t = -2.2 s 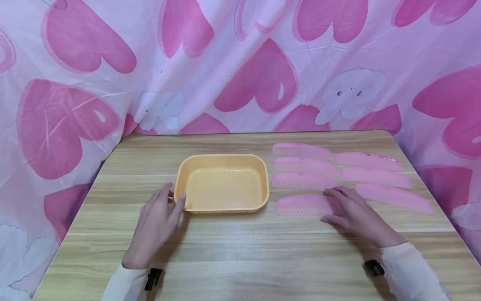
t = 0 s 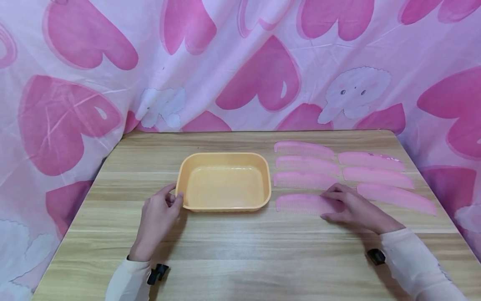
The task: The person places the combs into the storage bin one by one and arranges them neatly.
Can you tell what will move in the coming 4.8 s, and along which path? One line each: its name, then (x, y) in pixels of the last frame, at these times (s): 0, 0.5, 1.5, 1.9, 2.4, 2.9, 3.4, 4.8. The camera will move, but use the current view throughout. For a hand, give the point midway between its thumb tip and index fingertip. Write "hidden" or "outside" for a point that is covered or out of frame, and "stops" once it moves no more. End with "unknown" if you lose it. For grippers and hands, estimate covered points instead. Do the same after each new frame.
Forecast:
pink plastic comb: (309, 204) (309, 204) (310, 183) (293, 170) (254, 166) (228, 173) (225, 184) (229, 187)
right hand: (323, 209) (323, 211) (329, 188) (309, 174) (270, 170) (243, 175) (238, 184) (257, 168)

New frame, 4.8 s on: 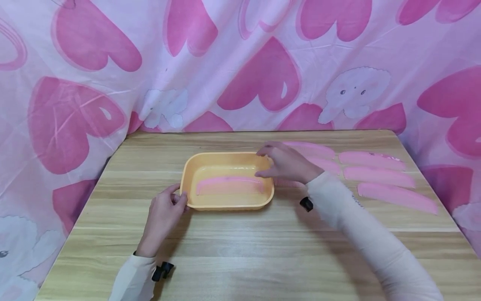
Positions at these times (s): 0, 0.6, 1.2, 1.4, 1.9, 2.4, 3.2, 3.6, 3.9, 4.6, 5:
pink plastic comb: (297, 183) (297, 183) (297, 183) (297, 183) (306, 179) (305, 180) (307, 182) (307, 182) (307, 180) (305, 165) (289, 161)
right hand: (258, 167) (305, 167) (325, 176) (326, 179) (323, 183) (321, 184) (320, 189) (322, 187) (324, 184) (323, 172) (308, 166)

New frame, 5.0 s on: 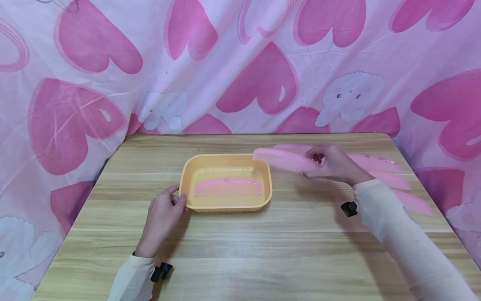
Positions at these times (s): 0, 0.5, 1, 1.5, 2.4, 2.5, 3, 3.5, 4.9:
pink plastic comb: (287, 161) (255, 162) (230, 173) (228, 182) (228, 186) stops
right hand: (306, 167) (277, 170) (249, 176) (243, 184) (246, 190) (247, 190) (243, 178) (268, 160) (320, 167)

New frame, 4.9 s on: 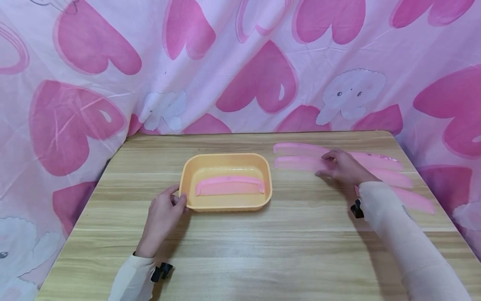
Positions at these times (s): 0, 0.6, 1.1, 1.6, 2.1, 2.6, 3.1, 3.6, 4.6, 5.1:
pink plastic comb: (304, 164) (304, 165) (303, 166) (303, 167) (302, 164) (298, 157) (283, 154) (255, 157) (228, 177) (229, 182)
right hand: (321, 166) (318, 169) (317, 171) (317, 173) (317, 170) (313, 166) (300, 160) (273, 162) (243, 179) (243, 182)

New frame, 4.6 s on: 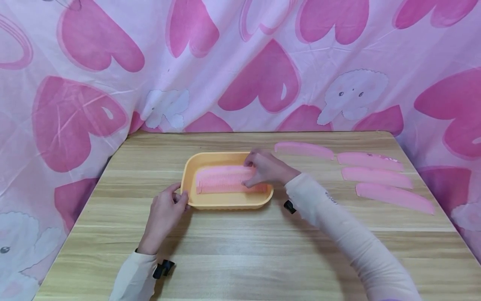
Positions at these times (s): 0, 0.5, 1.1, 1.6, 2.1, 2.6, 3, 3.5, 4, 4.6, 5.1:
right hand: (245, 178) (245, 181) (247, 187) (247, 186) (259, 169) (289, 167) (311, 163) (317, 153) (314, 153) (314, 158) (313, 163)

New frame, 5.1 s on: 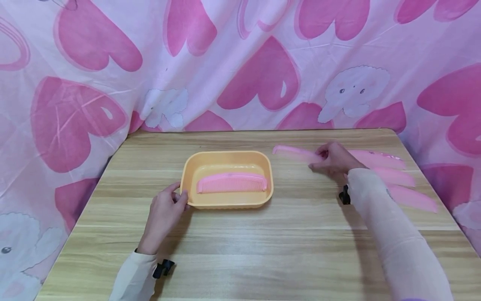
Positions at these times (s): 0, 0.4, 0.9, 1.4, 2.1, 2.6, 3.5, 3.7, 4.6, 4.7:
pink plastic comb: (301, 155) (302, 155) (300, 150) (296, 149) (271, 148) (242, 156) (230, 178) (230, 180) stops
right hand: (313, 162) (314, 162) (314, 158) (311, 154) (290, 152) (259, 161) (245, 178) (244, 180) (256, 167) (264, 162)

